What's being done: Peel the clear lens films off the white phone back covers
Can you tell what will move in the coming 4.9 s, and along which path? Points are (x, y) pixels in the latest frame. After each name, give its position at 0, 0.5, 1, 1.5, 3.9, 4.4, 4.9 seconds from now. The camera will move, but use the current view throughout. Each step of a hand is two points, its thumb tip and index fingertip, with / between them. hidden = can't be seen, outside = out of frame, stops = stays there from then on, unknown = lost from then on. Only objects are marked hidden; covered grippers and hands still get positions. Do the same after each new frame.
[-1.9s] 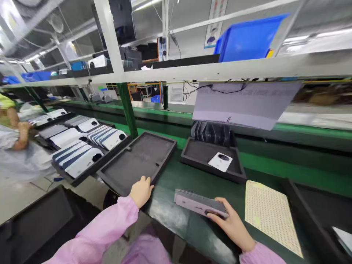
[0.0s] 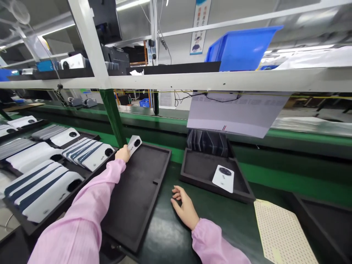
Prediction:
stack of white phone back covers: (134, 145) (133, 146) (144, 145) (178, 162) stops
white phone back cover: (223, 177) (223, 177) (223, 177) (225, 168) hidden hidden hidden
left hand: (132, 150)/(128, 147) (130, 153)/(127, 150) (138, 144)/(134, 138) (226, 167)/(221, 163) unknown
right hand: (175, 200)/(174, 188) (176, 199)/(173, 193) (176, 194)/(174, 188) (227, 223)/(222, 216) outside unknown

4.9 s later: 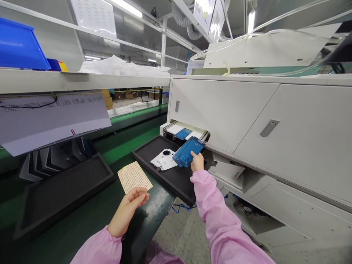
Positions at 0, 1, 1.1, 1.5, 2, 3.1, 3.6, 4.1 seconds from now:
bunch of white phone back covers with blue insides: (188, 152) (120, 229) (121, 229) (118, 232) outside (105, 248) (106, 249) outside
white phone back cover with blue inside: (183, 133) (180, 142) (180, 142) (156, 166) (104, 242) (105, 248) (106, 249) outside
small pile of white phone back covers: (164, 160) (164, 160) (164, 160) (164, 160) (164, 160) (164, 158) (158, 167) (146, 184)
left hand: (146, 193)/(147, 191) (118, 209)/(129, 203) (119, 210)/(128, 204) (115, 209)/(127, 203) (90, 224)/(114, 214) (100, 232)/(107, 217) (101, 232)/(105, 218) (84, 235)/(114, 220)
right hand: (190, 148)/(189, 147) (178, 143)/(178, 141) (178, 139)/(179, 137) (163, 161)/(159, 163) (112, 233)/(106, 238) (168, 149)/(169, 148) unknown

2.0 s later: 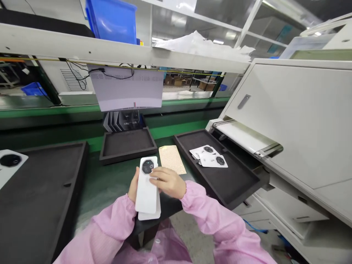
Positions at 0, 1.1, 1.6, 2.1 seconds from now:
bunch of white phone back covers with blue insides: (150, 211) (143, 188) (144, 189) (142, 198)
white phone back cover with blue inside: (147, 184) (146, 188) (145, 188) (141, 198)
small pile of white phone back covers: (209, 156) (204, 147) (198, 152) (187, 161)
left hand: (139, 168)/(155, 170) (143, 177)/(146, 171) (144, 177)/(146, 171) (135, 173)/(154, 175)
right hand: (155, 181)/(150, 182) (212, 140)/(213, 140) unknown

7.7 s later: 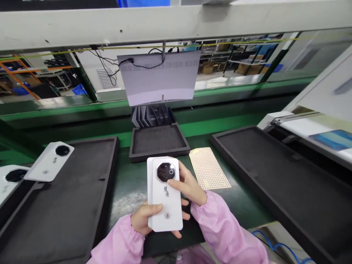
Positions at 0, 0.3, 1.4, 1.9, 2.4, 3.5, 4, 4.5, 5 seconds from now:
bunch of white phone back covers with blue insides: (165, 194) (164, 193) (164, 195) (161, 198) (152, 196) (149, 192) (153, 194) (156, 195) (156, 193)
clear lens film: hidden hidden hidden hidden hidden hidden (167, 160) (167, 158) (157, 166)
left hand: (163, 205)/(179, 196) (161, 205)/(179, 200) (156, 203)/(181, 202) (158, 209)/(178, 201) (155, 211)/(172, 197) (148, 205)/(165, 194) (150, 206)/(171, 201) (153, 209)/(174, 205) (154, 206)/(173, 200)
right hand: (169, 181)/(167, 159) (179, 172)/(167, 157) (170, 178)/(169, 158) (167, 181)/(168, 160) (161, 171)/(159, 162) (158, 193)/(160, 203) (174, 154)/(175, 139) (172, 150)/(173, 134) (166, 156)/(163, 143)

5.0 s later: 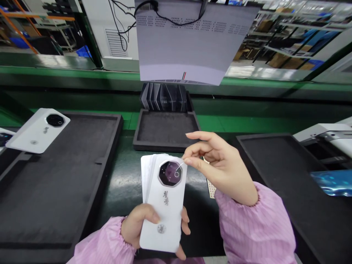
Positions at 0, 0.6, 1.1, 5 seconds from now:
left hand: (159, 221)/(186, 217) (158, 217)/(185, 205) (159, 217)/(186, 210) unknown
right hand: (188, 158)/(188, 138) (178, 162)/(174, 143) (177, 162)/(173, 144) unknown

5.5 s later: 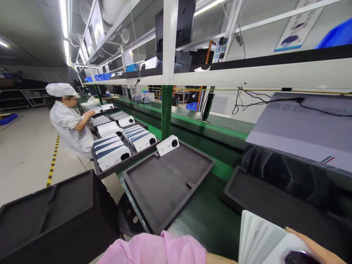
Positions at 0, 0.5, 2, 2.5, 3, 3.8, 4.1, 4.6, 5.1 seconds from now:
bunch of white phone back covers with blue insides: hidden outside (270, 262) outside outside outside outside outside outside
clear lens film: hidden hidden (334, 260) outside outside outside outside (329, 259) (321, 258)

